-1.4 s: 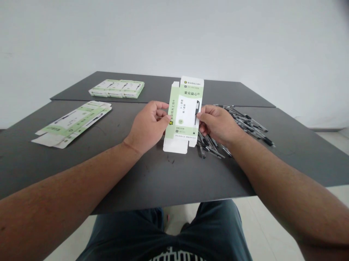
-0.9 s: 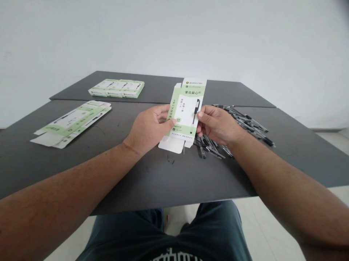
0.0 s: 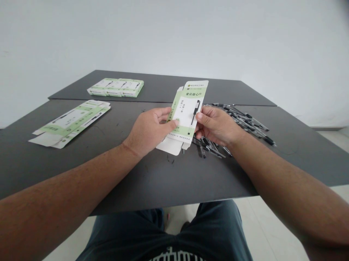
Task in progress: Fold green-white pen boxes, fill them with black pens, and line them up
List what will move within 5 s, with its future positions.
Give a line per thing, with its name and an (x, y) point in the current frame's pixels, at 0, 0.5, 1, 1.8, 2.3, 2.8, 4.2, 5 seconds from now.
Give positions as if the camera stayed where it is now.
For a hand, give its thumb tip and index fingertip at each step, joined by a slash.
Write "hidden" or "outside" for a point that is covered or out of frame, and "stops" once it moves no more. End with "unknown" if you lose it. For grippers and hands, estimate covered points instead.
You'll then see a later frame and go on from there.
green-white pen box: (185, 115) (187, 115) (184, 108) (185, 107) (185, 103) (188, 108) (177, 119) (184, 135)
left hand: (180, 122)/(177, 111) (179, 124)/(184, 119) (178, 120)/(177, 105) (176, 117)/(171, 97) (174, 115)/(176, 98) (178, 119)/(184, 112) (183, 113)/(181, 107) (183, 119)/(183, 116)
right hand: (194, 115)/(190, 119) (186, 120)/(185, 121) (187, 116)/(190, 122) (189, 122)/(185, 124) (187, 122)/(190, 121) (187, 121)/(188, 123) (179, 147)/(185, 146) (184, 134)/(185, 132)

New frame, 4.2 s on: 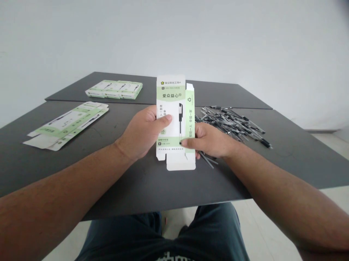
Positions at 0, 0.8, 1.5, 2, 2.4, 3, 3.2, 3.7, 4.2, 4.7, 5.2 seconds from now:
green-white pen box: (175, 122) (181, 137) (184, 153) (187, 153) (186, 149) (188, 147) (187, 143) (187, 138) (187, 127) (183, 115) (182, 100)
left hand: (180, 116)/(179, 110) (181, 122)/(181, 119) (182, 124)/(183, 121) (184, 126)/(185, 125) (184, 128)/(186, 127) (184, 134)/(189, 131) (181, 130)/(185, 127) (185, 131)/(187, 128) (186, 132)/(187, 130) (182, 122)/(181, 119) (178, 118)/(178, 116)
right hand: (177, 149)/(182, 148) (181, 137)/(182, 134) (181, 129)/(184, 132) (184, 122)/(189, 126) (185, 121)/(189, 123) (187, 116)/(190, 120) (188, 118)/(189, 122) (188, 115)/(188, 119) (189, 113)/(188, 113) (184, 125)/(180, 129) (181, 129)/(182, 135)

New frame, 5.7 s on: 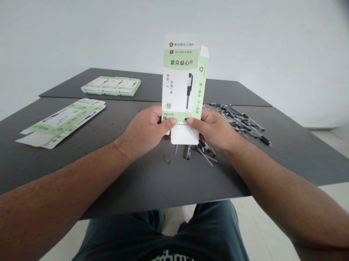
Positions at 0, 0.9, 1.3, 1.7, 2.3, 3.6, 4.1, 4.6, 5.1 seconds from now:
green-white pen box: (183, 89) (183, 87) (183, 87) (185, 88) (179, 99) (183, 150) (183, 141) (173, 120) (169, 128)
left hand: (179, 120)/(180, 119) (178, 117)/(178, 121) (178, 117)/(175, 125) (180, 119)/(179, 121) (181, 117)/(180, 116) (183, 122)/(182, 120) (176, 112)/(175, 113) unknown
right hand: (184, 120)/(180, 121) (181, 124)/(179, 125) (182, 125)/(179, 125) (183, 126)/(178, 123) (177, 133)/(179, 136) (181, 126)/(182, 127) (184, 118)/(183, 123) (178, 138)/(177, 124) (179, 134)/(172, 132)

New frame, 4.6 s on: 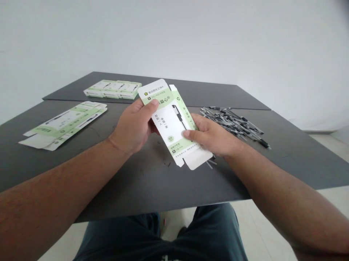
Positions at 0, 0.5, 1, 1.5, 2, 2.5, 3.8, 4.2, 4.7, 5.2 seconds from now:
green-white pen box: (173, 123) (170, 131) (157, 117) (158, 119) (160, 121) (157, 120) (161, 127) (155, 118) (153, 114) (152, 113)
right hand: (178, 141)/(177, 126) (179, 137)/(172, 135) (185, 133)/(177, 133) (176, 141)/(177, 139) (180, 138)/(185, 141) (178, 139)/(184, 140) (178, 143)/(185, 144) (179, 140)/(185, 135) (181, 138)/(182, 136) (183, 134)/(178, 137)

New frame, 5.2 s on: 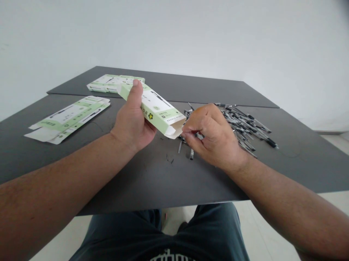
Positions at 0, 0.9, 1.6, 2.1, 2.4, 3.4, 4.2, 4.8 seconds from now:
left hand: (140, 78)/(148, 88) (148, 80)/(152, 86) (148, 81)/(151, 90) (146, 79)/(153, 91) (142, 81)/(155, 87) (145, 82)/(158, 92) (157, 89)/(163, 93) (159, 90)/(164, 94)
right hand: (187, 131)/(182, 133) (185, 132)/(177, 129) (182, 135)/(174, 135) (181, 135)/(176, 136) (183, 135)/(171, 139) (175, 144)/(172, 143) (177, 143)/(170, 144) (180, 142)/(165, 145)

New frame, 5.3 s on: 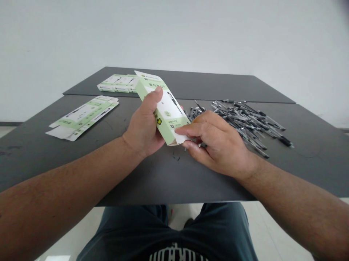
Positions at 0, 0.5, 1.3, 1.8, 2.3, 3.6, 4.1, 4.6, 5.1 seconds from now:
green-white pen box: (163, 110) (164, 111) (166, 109) (166, 108) (170, 112) (198, 98) (188, 93) (190, 98) (189, 101)
left hand: (165, 83)/(172, 92) (164, 87)/(174, 93) (161, 82)/(172, 95) (163, 81)/(179, 96) (173, 88)/(183, 100) (197, 142)/(201, 104) (195, 127)/(191, 101) (193, 122)/(190, 100) (194, 126)/(187, 102)
right hand: (185, 142)/(176, 136) (182, 143)/(177, 135) (190, 134)/(193, 137) (188, 138)/(191, 133) (174, 155)/(186, 124) (198, 107)/(195, 104) (200, 110)/(199, 89) (195, 126)/(193, 97) unknown

